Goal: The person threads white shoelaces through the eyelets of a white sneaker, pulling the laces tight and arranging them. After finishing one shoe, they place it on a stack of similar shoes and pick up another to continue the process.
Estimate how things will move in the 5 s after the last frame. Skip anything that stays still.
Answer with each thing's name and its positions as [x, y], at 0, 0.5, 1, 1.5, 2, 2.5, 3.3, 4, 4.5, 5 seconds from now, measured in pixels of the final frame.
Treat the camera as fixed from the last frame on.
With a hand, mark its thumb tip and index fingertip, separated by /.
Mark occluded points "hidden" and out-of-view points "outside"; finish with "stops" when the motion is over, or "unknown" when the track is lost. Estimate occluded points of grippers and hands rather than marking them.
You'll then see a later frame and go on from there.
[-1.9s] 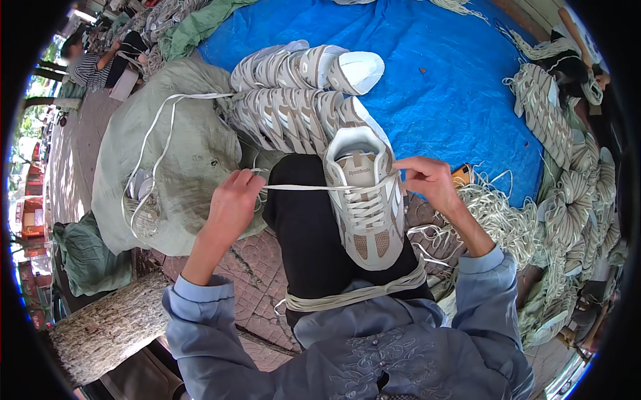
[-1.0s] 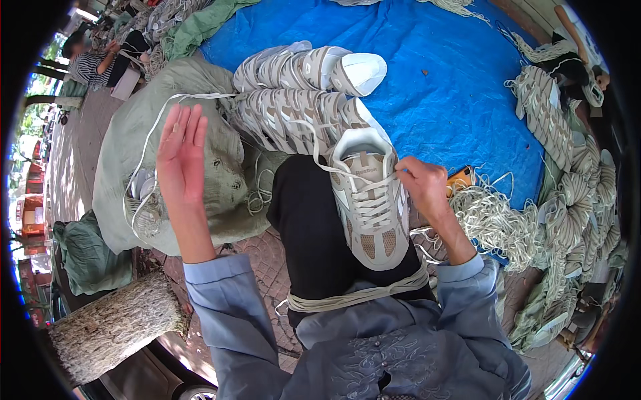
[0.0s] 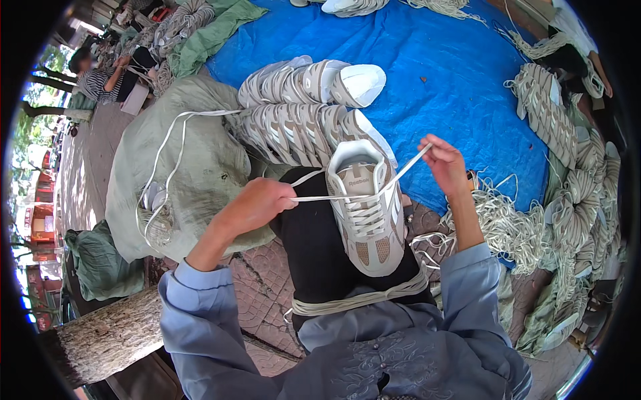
white shoelace: [365, 199] [362, 199] [364, 187] [363, 200] [365, 199] [357, 199] [346, 207] [355, 211] stops
left hand: [291, 206]/[286, 204] [222, 200]/[221, 192] [151, 177]/[155, 174] [143, 202]/[147, 199] [153, 209]/[156, 205] [147, 213]/[151, 209] [329, 202]/[328, 201] [338, 212]/[337, 204] [328, 208]/[328, 203] [338, 208]/[337, 208]
right hand: [434, 148]/[428, 138] [531, 119]/[523, 105] [582, 127]/[579, 115] [400, 188]/[395, 172] [463, 140]/[458, 133] [545, 121]/[540, 111] [350, 205]/[346, 203] [355, 211]/[353, 211] [361, 205]/[356, 201] [363, 207]/[359, 204]

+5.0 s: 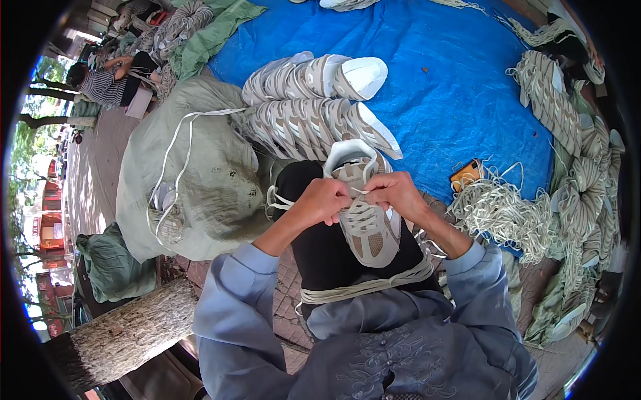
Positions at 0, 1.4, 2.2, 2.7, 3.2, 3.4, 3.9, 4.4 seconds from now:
white shoelace: [358, 203] [363, 212] [358, 206] [342, 205] [351, 191] [355, 189] [353, 195] [358, 196]
left hand: [344, 200]/[344, 200] [362, 184]/[362, 183] [341, 212]/[340, 217] [297, 184]/[307, 181] [184, 203]/[188, 198] [201, 191]/[205, 186] [190, 169]/[197, 159] [243, 167]/[248, 161]
right hand: [368, 199]/[365, 196] [382, 192]/[380, 189] [376, 196]/[374, 189] [358, 208]/[355, 205] [520, 100]/[510, 95] [520, 93]/[509, 88] [381, 201]/[380, 200] [404, 189]/[402, 183]

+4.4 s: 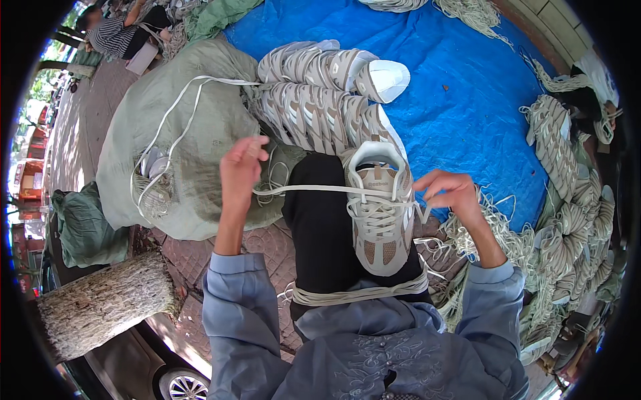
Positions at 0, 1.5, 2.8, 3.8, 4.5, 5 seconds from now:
beige and white sneaker upper: [381, 210] [382, 212] [384, 209] [419, 137] [420, 162] [410, 165]
white shoelace: [379, 202] [379, 208] [382, 200] [401, 138] [408, 175] [398, 175]
beige and white sneaker upper: hidden hidden hidden [341, 177] [364, 185] [363, 199]
left hand: [257, 146]/[264, 140] [360, 194]/[359, 193] [326, 192]/[322, 202] [320, 163]/[324, 161] [357, 181]/[356, 180] [343, 170]/[354, 158]
right hand: [426, 204]/[426, 197] [407, 191]/[408, 192] [404, 190]/[404, 178] [444, 117]/[428, 94] [449, 158]/[432, 132] [453, 166]/[443, 137]

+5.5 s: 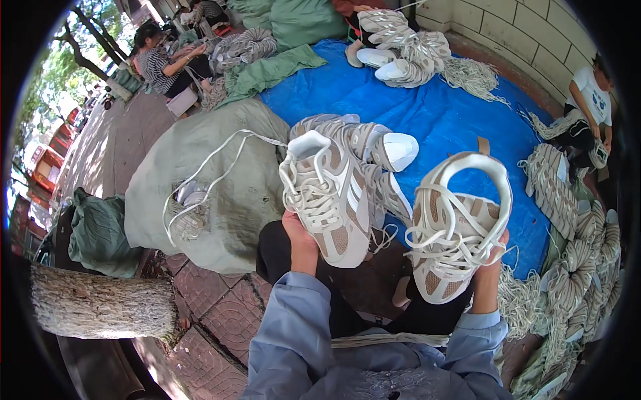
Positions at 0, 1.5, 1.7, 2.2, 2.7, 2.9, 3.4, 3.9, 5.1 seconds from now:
beige and white sneaker upper: [456, 230] [497, 176] [495, 176] [400, 242] [399, 251] [388, 271] [413, 296] [417, 307] [412, 151]
white shoelace: [446, 245] [487, 188] [485, 174] hidden hidden hidden hidden hidden hidden
beige and white sneaker upper: [325, 200] [317, 215] [271, 206] [346, 231] [360, 252] [352, 270] [379, 301] [384, 305] [395, 152]
left hand: [296, 199]/[305, 189] [271, 198]/[286, 190] [233, 207]/[246, 195] [298, 224]/[314, 216] [308, 228]/[320, 217] [331, 241]/[344, 232] [353, 277]/[363, 257] [379, 287]/[384, 256] [385, 163]/[386, 161]
right hand: [493, 231]/[486, 206] [527, 180]/[524, 145] [526, 181]/[520, 153] [410, 224]/[398, 198] [400, 267]/[392, 246] [381, 292]/[372, 271] [418, 278]/[390, 271] [417, 292]/[392, 273] [401, 166]/[401, 163]

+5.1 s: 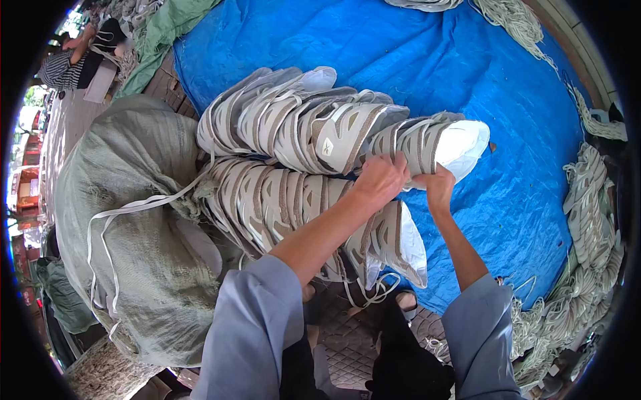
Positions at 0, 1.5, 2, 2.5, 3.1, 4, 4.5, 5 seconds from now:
stack of nested sneaker uppers: [311, 125] [333, 124] [332, 127] [325, 122] [318, 125] [345, 125] [349, 126] [325, 119]
left hand: [389, 177]/[392, 172] [384, 163]/[372, 119] [372, 146]/[345, 113] [367, 131]/[356, 109] [347, 122]/[347, 110] [349, 123]/[341, 109] [374, 128]/[348, 113] [360, 108]/[338, 98]
right hand: [418, 177]/[418, 167] [416, 185]/[403, 149] [417, 176]/[428, 153] [375, 163]/[382, 140] [434, 171]/[443, 149] [455, 159]/[459, 144] [414, 157]/[407, 140] [398, 155]/[392, 138]

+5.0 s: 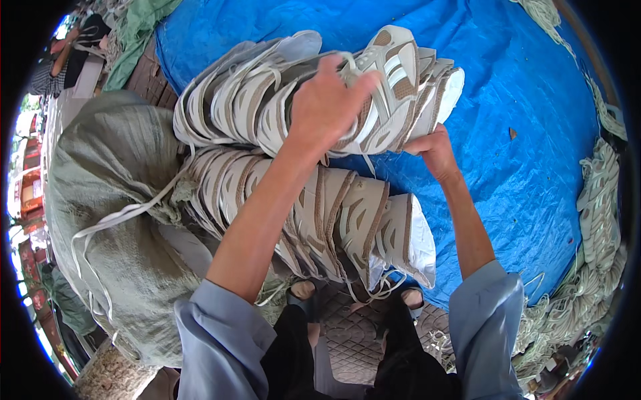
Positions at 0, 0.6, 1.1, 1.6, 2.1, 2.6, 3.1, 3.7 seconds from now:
stack of nested sneaker uppers: [316, 100] [331, 103] [316, 101] [329, 112] [316, 107] [316, 104] [324, 103] [316, 105]
left hand: [358, 85]/[331, 74] [378, 92]/[384, 99] [365, 101]/[390, 100] [345, 92]/[351, 94] [256, 105]/[264, 91] [322, 126]/[314, 123] [349, 115]/[331, 118] [227, 87]/[227, 82]
right hand: [406, 141]/[398, 120] [478, 152]/[450, 133] [489, 165]/[471, 143] [435, 113]/[413, 109] [429, 106]/[405, 102] [440, 111]/[419, 106] [436, 105]/[413, 97] [417, 99]/[393, 93]

